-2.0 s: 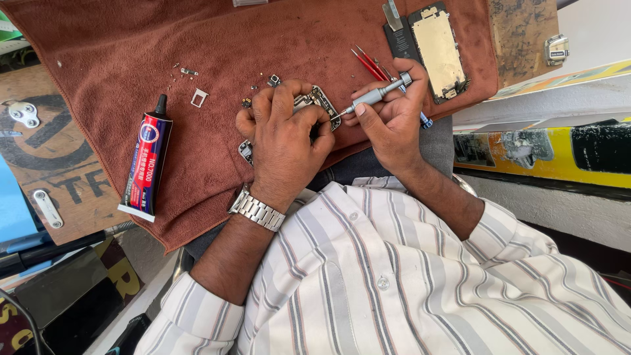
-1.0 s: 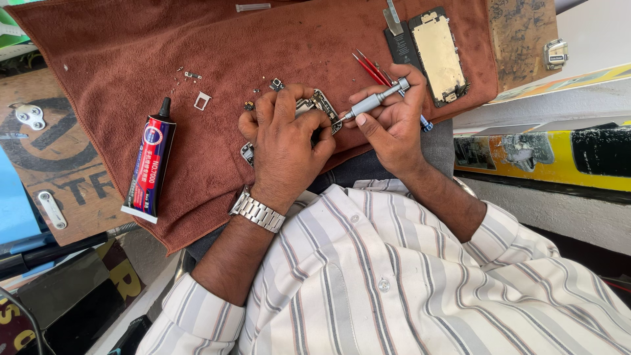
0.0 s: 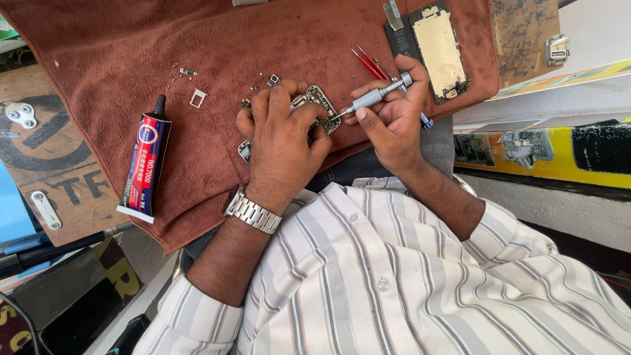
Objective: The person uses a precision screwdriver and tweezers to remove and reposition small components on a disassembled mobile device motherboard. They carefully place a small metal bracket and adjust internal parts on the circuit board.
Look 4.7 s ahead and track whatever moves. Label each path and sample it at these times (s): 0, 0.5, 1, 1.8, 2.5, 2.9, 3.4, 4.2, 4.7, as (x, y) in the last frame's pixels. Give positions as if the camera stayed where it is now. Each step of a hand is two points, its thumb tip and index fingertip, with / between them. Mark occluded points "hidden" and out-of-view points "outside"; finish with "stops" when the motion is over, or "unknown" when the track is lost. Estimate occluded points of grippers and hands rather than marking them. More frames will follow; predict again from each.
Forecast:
gray precision screwdriver: (374, 97) (379, 102) (375, 112) (370, 115) (349, 133) (363, 119) (370, 24) (360, 17) (207, 35)
left hand: (319, 134)/(322, 119) (320, 136)/(324, 122) (320, 134)/(324, 119) (321, 135)/(324, 121) (320, 135)/(323, 122) (320, 134)/(320, 121) (317, 133)/(319, 121) (312, 133)/(313, 123) (309, 126)/(311, 122)
right hand: (363, 108)/(398, 61) (365, 114)/(414, 65) (359, 124)/(411, 77) (358, 126)/(394, 86) (345, 137)/(347, 123) (352, 129)/(370, 100) (356, 34)/outside (369, 15)/(362, 0) (204, 53)/(203, 23)

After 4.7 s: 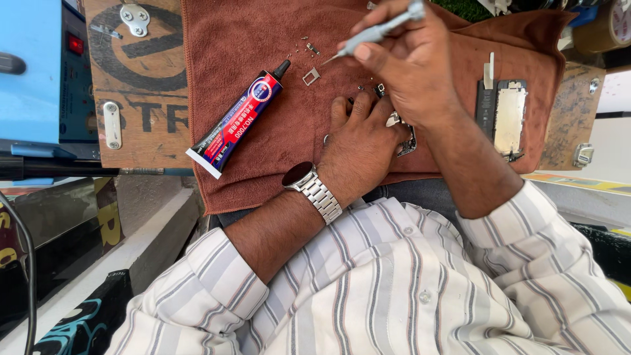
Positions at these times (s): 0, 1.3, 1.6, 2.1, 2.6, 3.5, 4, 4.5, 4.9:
gray precision screwdriver: (375, 34) (488, 118) (488, 128) (484, 142) (473, 147) stops
open phone chassis with motherboard: (398, 133) (417, 124) (418, 127) (424, 134) (418, 135) stops
left hand: (397, 145)/(398, 143) (415, 151)/(425, 136) (421, 150)/(425, 135) (427, 156)/(433, 144) (429, 154)/(425, 145) stops
right hand: (365, 47)/(376, 22) (490, 119)/(506, 98) (475, 130)/(515, 101) (467, 143)/(506, 123) (458, 147)/(496, 128) (467, 141)/(500, 132) (465, 142)/(497, 132) (459, 147)/(495, 133) (461, 146)/(496, 131)

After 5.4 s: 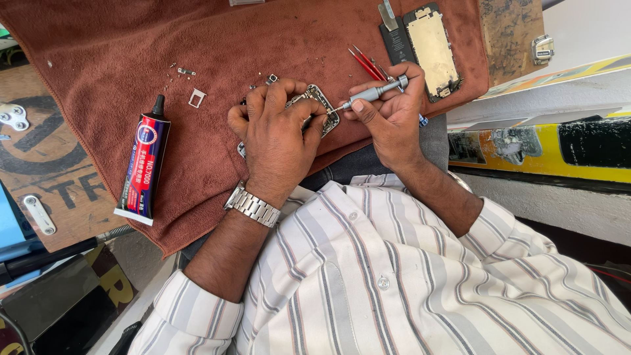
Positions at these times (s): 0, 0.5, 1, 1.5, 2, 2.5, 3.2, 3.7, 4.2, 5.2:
gray precision screwdriver: (372, 94) (372, 93) (380, 92) (375, 101) (369, 108) (354, 123) (343, 125) (341, 121) (340, 118) (341, 123)
right hand: (360, 100)/(387, 71) (359, 100)/(388, 71) (367, 96)/(401, 59) (360, 110)/(404, 65) (352, 117)/(386, 80) (342, 131)/(361, 106) (348, 125)/(343, 108) (360, 126)/(330, 97) (347, 117)/(332, 82) (348, 140)/(339, 107)

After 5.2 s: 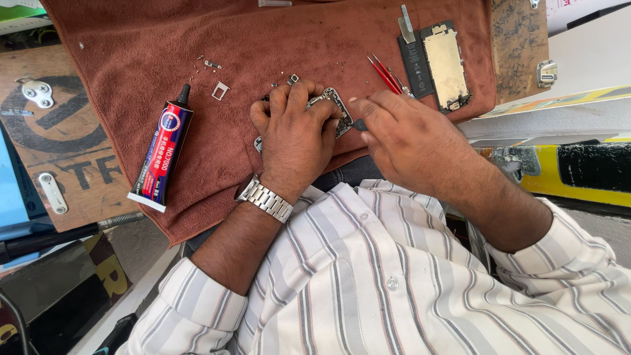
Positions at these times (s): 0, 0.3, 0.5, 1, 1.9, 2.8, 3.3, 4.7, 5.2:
gray precision screwdriver: (361, 124) (359, 128) (359, 127) (420, 53) (381, 54) (392, 47) stops
open phone chassis with motherboard: (325, 110) (327, 110) (326, 112) (295, 139) (295, 139) (295, 139) (314, 117) stops
small square metal bracket: (293, 79) (293, 79) (293, 79) (293, 79) (293, 79) (293, 79) (298, 67) (348, 110) (344, 114)
left hand: (334, 125)/(334, 117) (333, 125)/(333, 117) (332, 128)/(334, 120) outside outside (369, 256)/(376, 253) (308, 137)/(299, 109) (314, 139)/(301, 111) (314, 138)/(301, 113)
right hand: (367, 141)/(360, 109) (359, 139)/(366, 130) (361, 135)/(365, 124) (416, 65)/(433, 68) (386, 65)/(398, 55) (306, 70)/(301, 60) (296, 75)/(301, 65) (355, 119)/(356, 111) (348, 128)/(349, 115)

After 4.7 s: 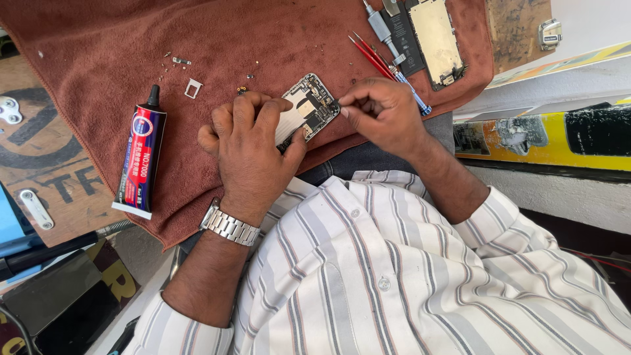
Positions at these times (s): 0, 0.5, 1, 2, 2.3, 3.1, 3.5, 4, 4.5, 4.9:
right hand: (345, 111)/(345, 103) (337, 122)/(337, 108) (339, 113)/(335, 104) (330, 110)/(334, 103) (327, 110)/(334, 104) (335, 103)/(338, 101) (339, 97)/(339, 97) (334, 108)/(337, 105) (337, 107)/(337, 102) (336, 116)/(332, 105)

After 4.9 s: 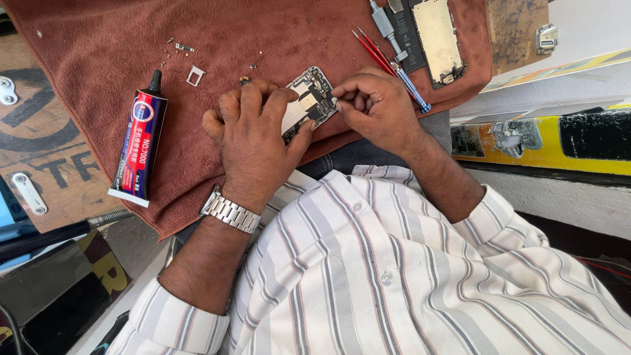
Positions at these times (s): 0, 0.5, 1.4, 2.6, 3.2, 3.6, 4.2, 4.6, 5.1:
small square metal bracket: (334, 100) (335, 99) (333, 93) (325, 93) (327, 99) (327, 100) (326, 99) (328, 103) (355, 94)
left hand: (310, 127)/(291, 98) (314, 135)/(291, 96) (321, 133)/(287, 74) (325, 89)/(296, 77) (323, 96)/(299, 81) (323, 97)/(299, 82) (324, 95)/(297, 81) (322, 100)/(297, 80) (314, 103)/(294, 66)
right hand: (338, 106)/(335, 95) (358, 89)/(357, 83) (340, 90)/(327, 91) (333, 95)/(317, 91) (327, 97)/(323, 99) (327, 99)/(323, 100) (322, 101)/(321, 99) (344, 100)/(333, 83) (375, 81)/(371, 73)

